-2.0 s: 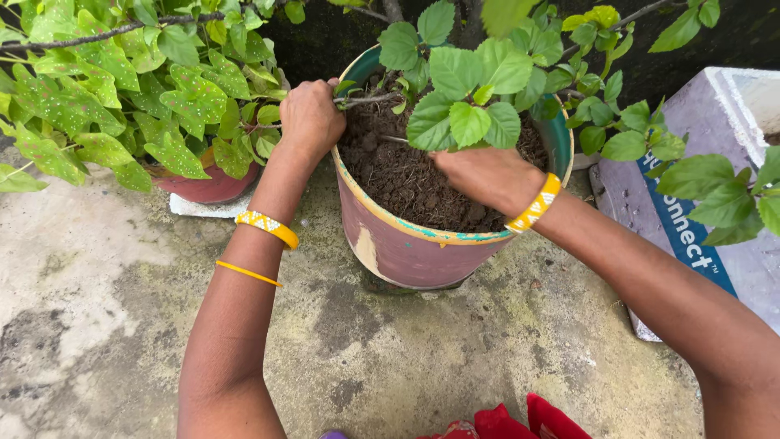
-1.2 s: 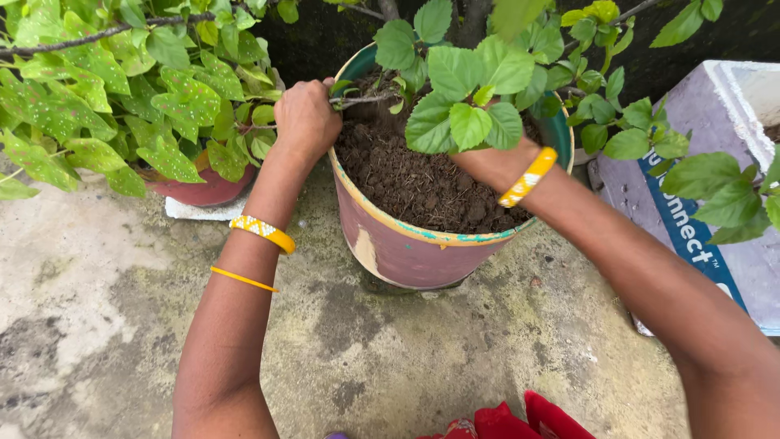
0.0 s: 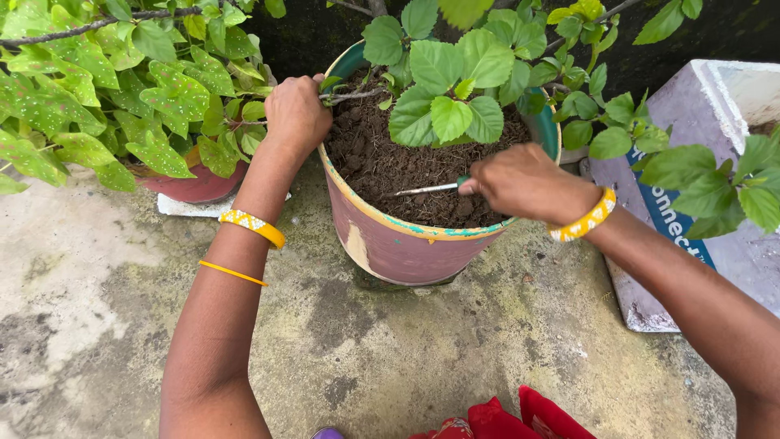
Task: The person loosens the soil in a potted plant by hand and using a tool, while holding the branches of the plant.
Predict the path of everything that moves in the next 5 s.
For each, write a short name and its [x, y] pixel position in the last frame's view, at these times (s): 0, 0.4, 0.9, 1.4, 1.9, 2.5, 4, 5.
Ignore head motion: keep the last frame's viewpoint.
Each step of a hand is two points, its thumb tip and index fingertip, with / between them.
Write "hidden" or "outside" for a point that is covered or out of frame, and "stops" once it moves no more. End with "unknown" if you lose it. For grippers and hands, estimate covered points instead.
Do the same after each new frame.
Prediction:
green-handled screwdriver: [456, 185] [496, 156] [494, 157] [511, 176] [455, 152] hidden [450, 156] hidden
right hand: [468, 188]/[498, 188] [503, 160]/[539, 170] [498, 164]/[531, 160] [518, 182]/[559, 178] [455, 167]/[479, 162] [463, 134]/[459, 125] [457, 165]/[470, 168] [477, 136]/[473, 130]

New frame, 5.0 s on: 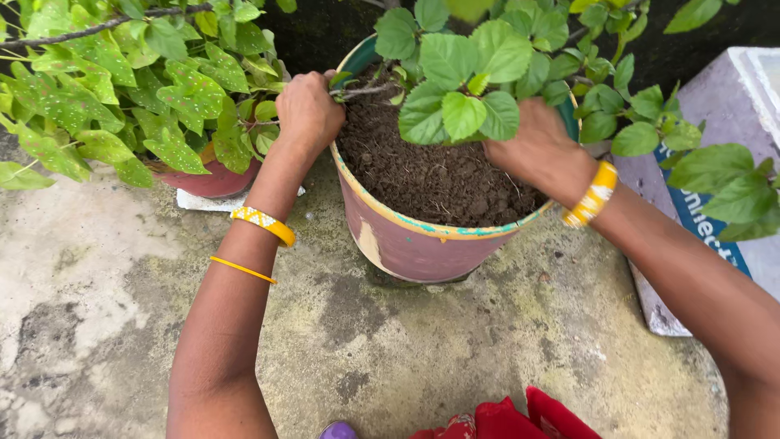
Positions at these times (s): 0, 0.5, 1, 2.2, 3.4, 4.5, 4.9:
green-handled screwdriver: hidden hidden [468, 199] hidden [488, 145] [541, 181] [553, 178]
leafy hibiscus branch: [342, 94] [341, 92] [339, 94] [341, 94] [343, 94] [313, 116] [313, 116]
left hand: [327, 101]/[333, 75] [328, 99]/[332, 74] [325, 96]/[330, 74] [327, 98]/[331, 74] [326, 100]/[334, 72] [510, 191]/[522, 144] [538, 180]/[555, 120]
right hand: [491, 129]/[488, 123] [491, 135]/[497, 123] [473, 208]/[511, 204] [521, 133]/[524, 124] [494, 155]/[528, 160] [557, 189]/[577, 159] [564, 192]/[602, 135]

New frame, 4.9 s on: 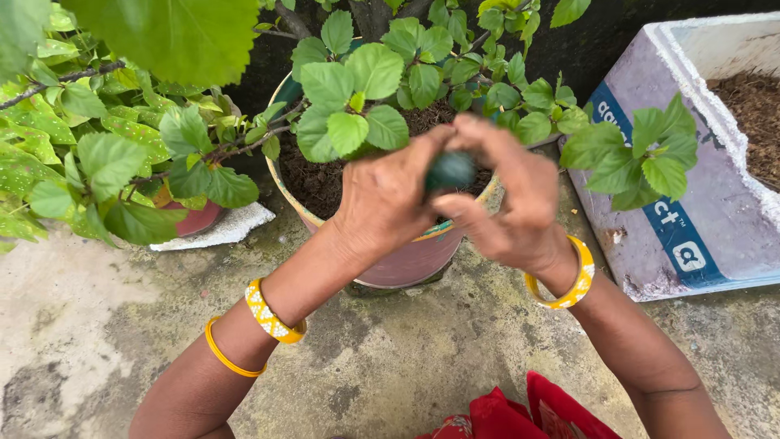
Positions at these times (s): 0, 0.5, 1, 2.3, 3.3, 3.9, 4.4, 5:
green-handled screwdriver: [448, 174] [371, 134] [484, 95] [401, 143] [404, 162] [401, 137] [436, 110] [415, 111]
left hand: [447, 176]/[444, 121] [410, 111]/[409, 111] [519, 89]/[506, 107] [447, 142]/[424, 160] [455, 152]/[432, 168] [449, 131]/[426, 149] [472, 102]/[451, 113] [452, 97]/[432, 118]
right hand: [449, 186]/[471, 130] [486, 170]/[488, 145] [492, 168]/[500, 135] [488, 155]/[497, 155] [486, 156]/[490, 163] [486, 157]/[491, 168] [490, 155]/[492, 162] [493, 156]/[494, 160]

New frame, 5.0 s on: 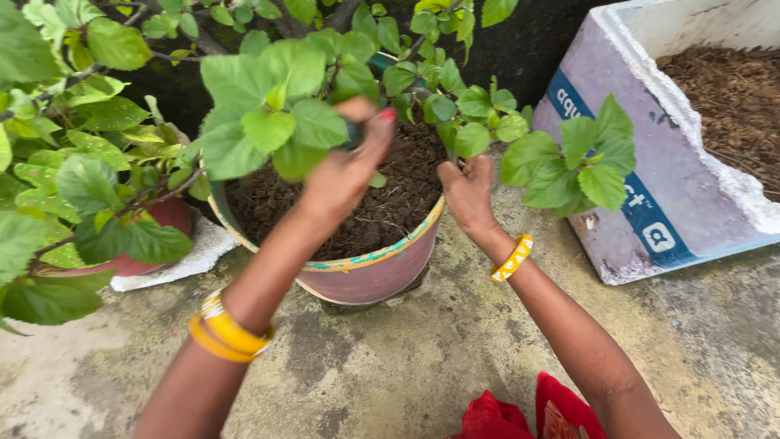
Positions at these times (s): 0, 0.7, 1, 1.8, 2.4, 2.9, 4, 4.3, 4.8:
green-handled screwdriver: [350, 137] [334, 166] [365, 140] [368, 136] [394, 134] hidden [357, 164] [351, 159] [378, 150]
left hand: [385, 119]/[369, 141] [383, 135]/[363, 157] [396, 126]/[382, 130] [404, 124]/[381, 130] [419, 128]/[410, 134] [365, 130]/[366, 137] [398, 150]/[382, 172] [400, 144]/[387, 170] [414, 137]/[396, 158]
right hand: [446, 166]/[446, 170] [437, 165]/[431, 142] [443, 166]/[435, 136] [445, 167]/[434, 140] [441, 166]/[429, 143] [443, 168]/[431, 144] [442, 167]/[456, 183] [442, 165]/[455, 180] [441, 164]/[448, 181]

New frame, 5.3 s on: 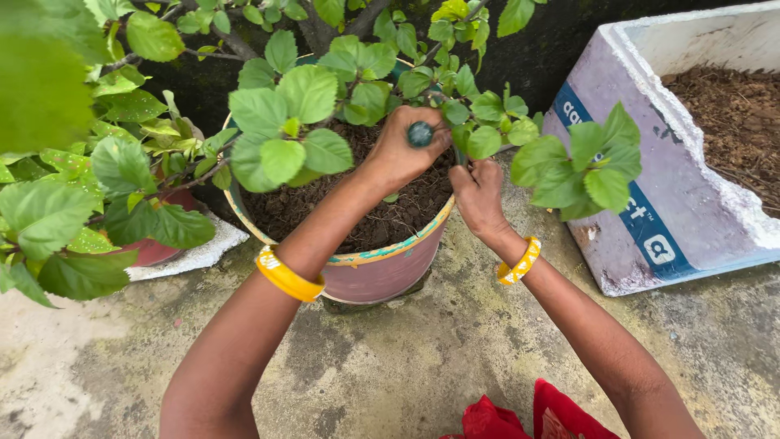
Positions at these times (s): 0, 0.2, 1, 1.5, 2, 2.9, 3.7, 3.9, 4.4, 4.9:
green-handled screwdriver: [419, 135] [386, 147] [376, 142] [371, 138] [368, 143] [364, 152] [372, 156] [368, 156] [358, 158] [358, 170]
left hand: [449, 130]/[437, 136] [430, 148]/[414, 162] [385, 154]/[373, 169] [410, 137]/[396, 139] [411, 125]/[401, 141] [354, 147]/[346, 133] [353, 181]/[355, 167] [369, 155]/[374, 146] [350, 153]/[343, 156] [328, 181]/[319, 172]
right hand: [458, 167]/[461, 176] [457, 168]/[467, 182] [457, 170]/[452, 145] [457, 169]/[449, 141] [457, 172]/[449, 142] stops

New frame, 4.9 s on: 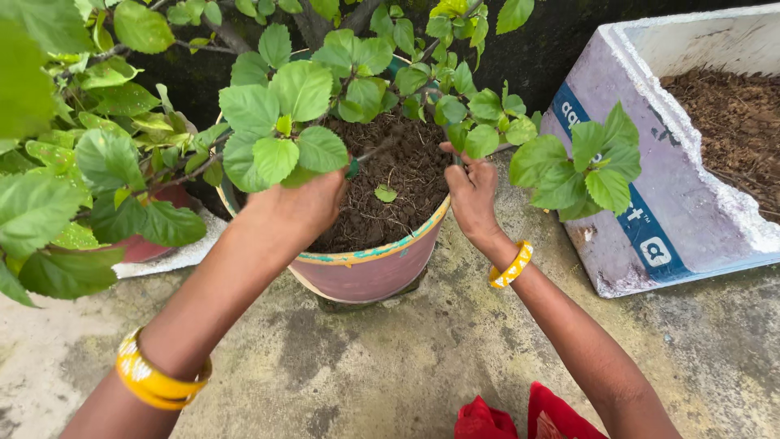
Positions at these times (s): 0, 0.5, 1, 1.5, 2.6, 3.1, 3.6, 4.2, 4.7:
green-handled screwdriver: [353, 166] [364, 159] [375, 151] [379, 149] [383, 143] [396, 168] [384, 134] [384, 127] [368, 139]
left hand: [323, 176]/[315, 167] [359, 147]/[359, 133] [354, 175]/[357, 165] [360, 182]/[366, 165] [355, 164]/[364, 150] [368, 191]/[375, 174] [359, 160]/[362, 144] [366, 160]/[370, 149] [341, 168]/[344, 162]

